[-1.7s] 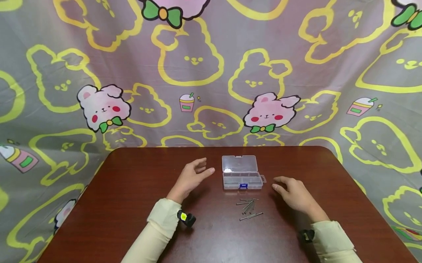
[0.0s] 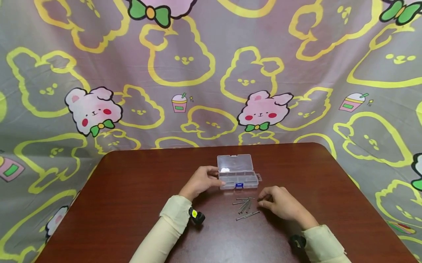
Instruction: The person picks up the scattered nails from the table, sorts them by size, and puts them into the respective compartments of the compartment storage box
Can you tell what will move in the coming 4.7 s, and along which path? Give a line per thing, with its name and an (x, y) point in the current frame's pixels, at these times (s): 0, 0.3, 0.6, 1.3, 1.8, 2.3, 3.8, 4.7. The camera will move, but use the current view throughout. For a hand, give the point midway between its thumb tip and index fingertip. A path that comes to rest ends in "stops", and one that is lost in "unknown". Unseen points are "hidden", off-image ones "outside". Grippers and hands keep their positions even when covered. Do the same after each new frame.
long metal nail: (252, 214) (252, 214) (252, 214) (251, 214) (250, 215) (248, 214) (246, 197) (244, 183)
right hand: (259, 203) (258, 206) (259, 209) (257, 213) (257, 214) (258, 213) (256, 197) (253, 184)

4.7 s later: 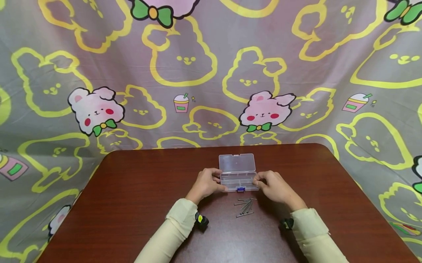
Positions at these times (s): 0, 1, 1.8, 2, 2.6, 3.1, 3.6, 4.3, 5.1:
long metal nail: (246, 183) (243, 175) (242, 178) stops
right hand: (255, 184) (251, 176) (248, 175) (248, 176) (250, 187) (252, 197) (252, 207) (250, 216) (252, 216)

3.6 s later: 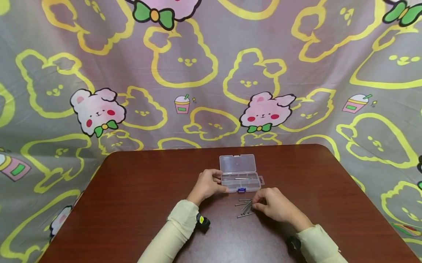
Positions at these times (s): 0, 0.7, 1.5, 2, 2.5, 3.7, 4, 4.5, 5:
long metal nail: (245, 215) (245, 215) (244, 217) (245, 204) (246, 194) (243, 179) (243, 178) stops
right hand: (253, 207) (251, 216) (253, 216) (254, 203) (254, 193) (251, 177) (251, 175) (249, 175) (247, 174)

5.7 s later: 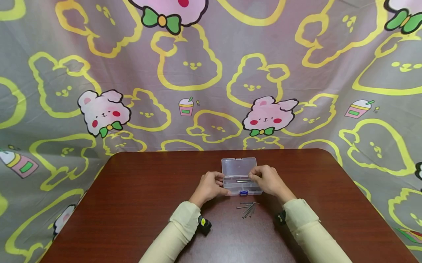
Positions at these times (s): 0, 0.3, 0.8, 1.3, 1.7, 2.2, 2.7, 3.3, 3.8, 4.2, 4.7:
long metal nail: (249, 210) (249, 210) (249, 210) (249, 210) (249, 210) (248, 210) (248, 208) (247, 206) (247, 201) (246, 196) (248, 190)
right hand: (250, 178) (251, 181) (253, 189) (253, 199) (253, 205) (253, 207) (254, 208) (255, 206) (255, 199) (255, 196) (257, 191)

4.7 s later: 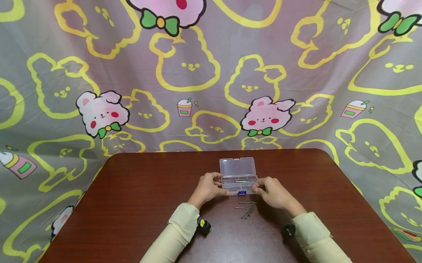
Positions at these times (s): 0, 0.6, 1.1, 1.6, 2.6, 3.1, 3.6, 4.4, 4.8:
right hand: (255, 191) (256, 188) (258, 187) (256, 186) (258, 191) (258, 198) (257, 203) stops

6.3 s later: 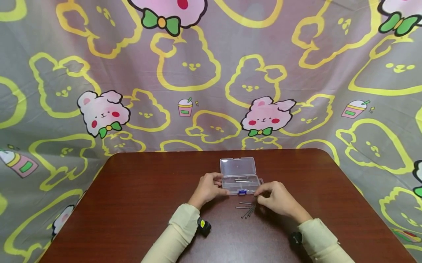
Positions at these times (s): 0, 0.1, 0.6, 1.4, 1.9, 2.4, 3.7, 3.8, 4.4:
short metal nail: (251, 194) (251, 193) (248, 190) (237, 185) (233, 183) (233, 184) hidden hidden hidden
right hand: (257, 199) (257, 197) (251, 191) (241, 186) (236, 186) (236, 186) (247, 203) (247, 203) (250, 205)

